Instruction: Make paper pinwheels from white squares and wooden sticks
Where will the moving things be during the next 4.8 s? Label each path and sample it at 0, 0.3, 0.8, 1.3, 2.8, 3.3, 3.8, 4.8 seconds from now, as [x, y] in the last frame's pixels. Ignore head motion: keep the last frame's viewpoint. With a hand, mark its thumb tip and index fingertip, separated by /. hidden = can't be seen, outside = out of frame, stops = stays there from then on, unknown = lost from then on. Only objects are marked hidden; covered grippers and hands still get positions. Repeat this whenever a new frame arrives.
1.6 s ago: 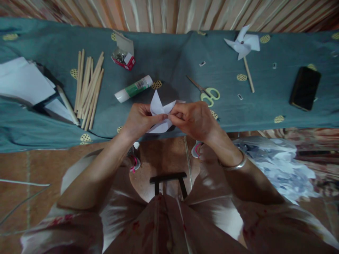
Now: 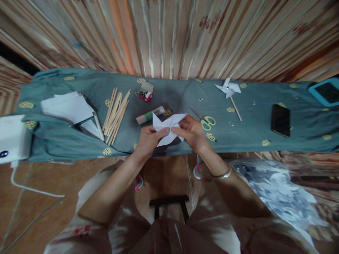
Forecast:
white paper pinwheel: [169, 128] [168, 128] [166, 128] [165, 129] [164, 128] [164, 127] [160, 126] [122, 108]
left hand: [173, 129]/[169, 129] [171, 129]/[168, 130] [168, 130]/[165, 131] [167, 130]/[164, 130] [167, 129]/[165, 130] [167, 128]/[164, 129] [163, 127]/[161, 128] [123, 109]/[123, 109]
right hand: [170, 129]/[174, 120] [169, 129]/[173, 122] [168, 130]/[170, 121] [166, 130]/[169, 122] [165, 131]/[169, 125] [164, 131]/[167, 126] [161, 130]/[166, 127] [164, 110]/[165, 110]

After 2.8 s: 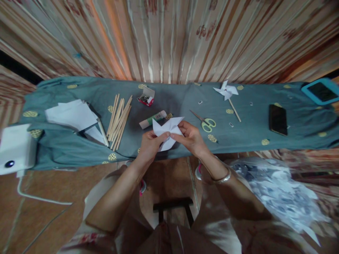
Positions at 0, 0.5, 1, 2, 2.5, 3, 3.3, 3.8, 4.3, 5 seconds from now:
white paper pinwheel: [168, 132] [168, 131] [164, 130] [128, 114] [105, 109] [108, 110] [111, 110] [117, 110] [146, 115] [161, 114]
left hand: [172, 133]/[169, 134] [171, 132]/[168, 133] [168, 131]/[165, 132] [129, 115]/[128, 116] [108, 111]/[106, 113] [110, 112]/[109, 113] [112, 113]/[111, 113] [118, 112]/[118, 111] [149, 117]/[145, 116] [163, 114]/[160, 114]
right hand: [170, 135]/[172, 128] [169, 135]/[171, 129] [166, 134]/[170, 131] [168, 115]/[169, 115] [147, 96]/[144, 98] [144, 98]/[143, 99] [145, 98]/[144, 99] [149, 92]/[150, 96] [179, 121]/[177, 124] [179, 123]/[178, 123]

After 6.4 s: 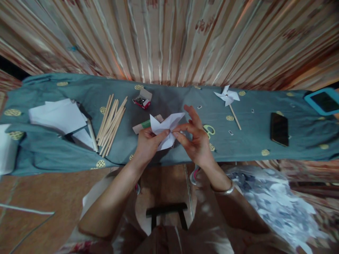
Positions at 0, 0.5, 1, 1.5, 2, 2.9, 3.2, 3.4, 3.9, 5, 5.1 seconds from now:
right hand: [174, 133]/[173, 134] [174, 134]/[173, 134] [174, 135]/[173, 135] [173, 135]/[174, 136] [172, 134]/[177, 124] [172, 134]/[175, 136] [172, 134]/[175, 135] [171, 134]/[174, 134] [171, 133]/[173, 133] stops

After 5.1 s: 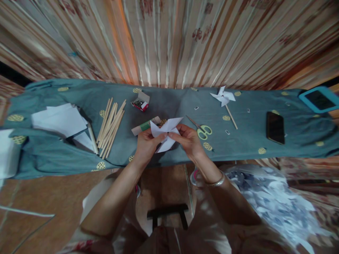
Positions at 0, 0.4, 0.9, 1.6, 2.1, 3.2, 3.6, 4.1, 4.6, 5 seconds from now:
white paper pinwheel: [166, 133] [165, 134] [170, 134] [177, 134] [176, 134] [178, 136] [179, 157] [175, 162] [170, 164] [170, 158]
wooden stick: hidden hidden hidden hidden [114, 124] [117, 121] [158, 160] [171, 173] [168, 172] [170, 169]
left hand: [169, 134]/[166, 132] [168, 135]/[164, 131] [159, 131]/[158, 128] [113, 125]/[113, 124] [117, 125]/[116, 123] [116, 124]/[118, 122] [162, 155]/[161, 150] [174, 167]/[172, 165] [173, 167]/[170, 167] [174, 164]/[172, 166]
right hand: [168, 134]/[171, 132] [166, 135]/[168, 130] [173, 134]/[175, 130] [179, 134]/[181, 130] [179, 134]/[180, 130] [181, 137]/[183, 131] [182, 157]/[180, 152] [180, 161]/[178, 161] [175, 163]/[173, 162] [178, 157]/[174, 157]

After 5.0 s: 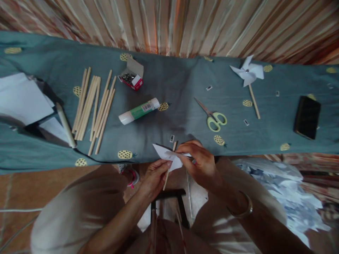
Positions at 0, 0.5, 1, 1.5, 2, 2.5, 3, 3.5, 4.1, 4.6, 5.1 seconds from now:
white paper pinwheel: [171, 156] [170, 154] [171, 152] [172, 144] [172, 144] [172, 144] [172, 145] [170, 145] [170, 145] [170, 147] [174, 144]
wooden stick: [169, 168] [168, 170] [168, 170] [168, 175] [168, 177] [169, 180] [174, 180] stops
small metal thumbtack: hidden [173, 150] [172, 148] [173, 143] hidden hidden hidden hidden hidden hidden [174, 144]
left hand: [175, 163]/[172, 163] [173, 163]/[171, 161] [174, 163]/[171, 161] [175, 164]/[172, 162] [177, 166]/[171, 162] [177, 170]/[172, 163] [179, 170]/[175, 164] [180, 169]/[176, 165] [180, 169]/[176, 165] [180, 182]/[177, 172] [180, 182]/[176, 171]
right hand: [181, 154]/[176, 155] [182, 151]/[175, 152] [178, 150]/[176, 147] [176, 144]/[176, 142] [176, 142]/[179, 141] [175, 144]/[179, 143] [175, 144]/[177, 144] [175, 144]/[175, 143] [174, 143]/[175, 143] [172, 144]/[176, 144] [190, 125]/[190, 121]

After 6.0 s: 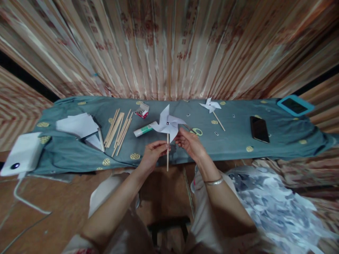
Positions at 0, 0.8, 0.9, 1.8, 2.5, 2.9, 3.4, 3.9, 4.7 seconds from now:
white paper pinwheel: [168, 123] [169, 126] [169, 126] [166, 124] [171, 124] [170, 123] [169, 123] [170, 123] [181, 130]
small metal thumbtack: [168, 123] [169, 126] [169, 126] [166, 124] [171, 124] [170, 123] [169, 123] [170, 123] [181, 129]
left hand: [171, 145]/[168, 144] [171, 145]/[170, 145] [171, 145]/[170, 145] [170, 143]/[168, 143] [173, 144]/[170, 144] [172, 143]/[169, 142] [172, 142]/[169, 141] [172, 143]/[170, 142] [178, 149]/[175, 147]
right hand: [179, 128]/[176, 136] [175, 130]/[176, 136] [175, 130]/[176, 136] [176, 132]/[175, 138] [186, 128]/[184, 133] [182, 132]/[181, 135] [175, 137]/[174, 141] [173, 139]/[174, 146] [192, 127]/[192, 130]

